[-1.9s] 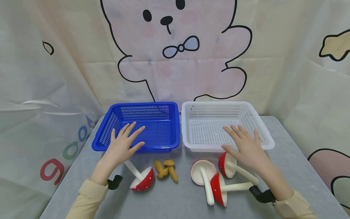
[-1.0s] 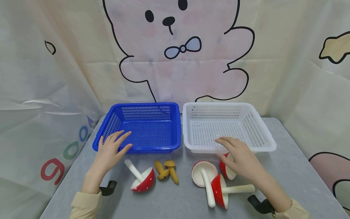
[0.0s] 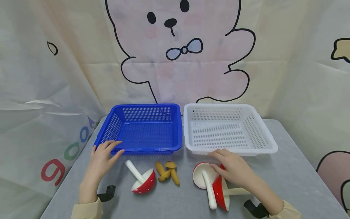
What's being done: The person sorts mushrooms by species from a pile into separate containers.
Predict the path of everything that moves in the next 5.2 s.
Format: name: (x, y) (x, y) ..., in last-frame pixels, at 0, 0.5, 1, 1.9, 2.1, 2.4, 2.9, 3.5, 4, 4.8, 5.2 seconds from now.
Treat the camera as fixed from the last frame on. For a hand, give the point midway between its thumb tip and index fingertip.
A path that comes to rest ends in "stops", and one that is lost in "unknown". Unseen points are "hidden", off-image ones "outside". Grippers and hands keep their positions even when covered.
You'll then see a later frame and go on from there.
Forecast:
red-capped toy mushroom with white stem: (207, 180) (207, 180) (207, 180) (206, 180) (205, 179) (203, 177) (200, 170) (189, 154) (176, 137) (159, 131) (160, 132)
right hand: (212, 162) (210, 164) (209, 165) (207, 166) (208, 165) (206, 164) (201, 158) (192, 139) (181, 123) (168, 120) (169, 123)

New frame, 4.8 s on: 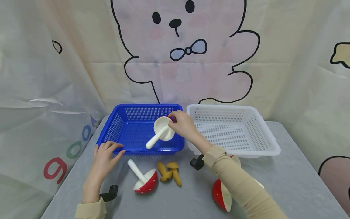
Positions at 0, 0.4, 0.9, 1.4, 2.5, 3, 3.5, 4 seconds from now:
red-capped toy mushroom with white stem: (162, 131) (162, 133) (163, 138) (161, 131) stops
right hand: (172, 120) (172, 123) (172, 125) (169, 127) (154, 163) (148, 181) (147, 186) (149, 182)

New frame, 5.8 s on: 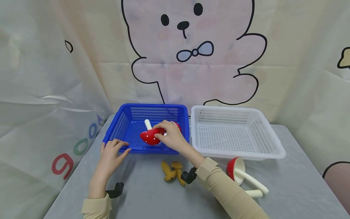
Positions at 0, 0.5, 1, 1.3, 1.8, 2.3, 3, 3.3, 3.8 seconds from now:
right hand: (155, 133) (152, 134) (151, 136) (156, 134) (168, 134) (181, 137) (202, 154) (214, 163) (228, 180)

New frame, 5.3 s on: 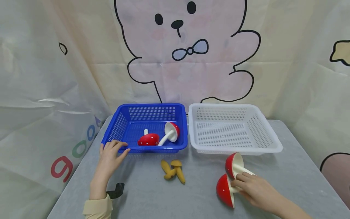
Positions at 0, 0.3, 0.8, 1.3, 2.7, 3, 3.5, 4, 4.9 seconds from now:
red-capped toy mushroom with white stem: (229, 190) (225, 188) (209, 173) (191, 148) (159, 121) (159, 123) (157, 131) stops
right hand: (238, 193) (233, 192) (220, 176) (199, 154) (164, 123) (164, 126) (166, 126) (176, 125) (208, 143)

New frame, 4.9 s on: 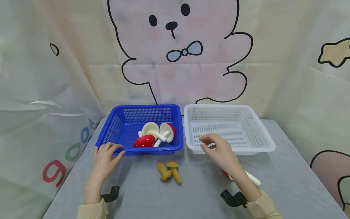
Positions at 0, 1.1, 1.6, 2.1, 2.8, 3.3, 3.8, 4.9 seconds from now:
red-capped toy mushroom with white stem: (234, 173) (232, 166) (234, 167) (236, 169) (220, 155) (195, 134) (170, 118) (162, 116)
right hand: (203, 143) (237, 166) (241, 170) (243, 171) (228, 159) (202, 136) (177, 121) (164, 117)

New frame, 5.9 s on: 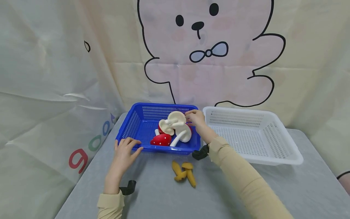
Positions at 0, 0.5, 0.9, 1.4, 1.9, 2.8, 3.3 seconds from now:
left hand: (143, 147) (144, 148) (152, 146) (161, 145) (176, 147) (191, 168) (195, 173)
right hand: (188, 115) (196, 117) (204, 121) (218, 128) (235, 135) (255, 154) (265, 157)

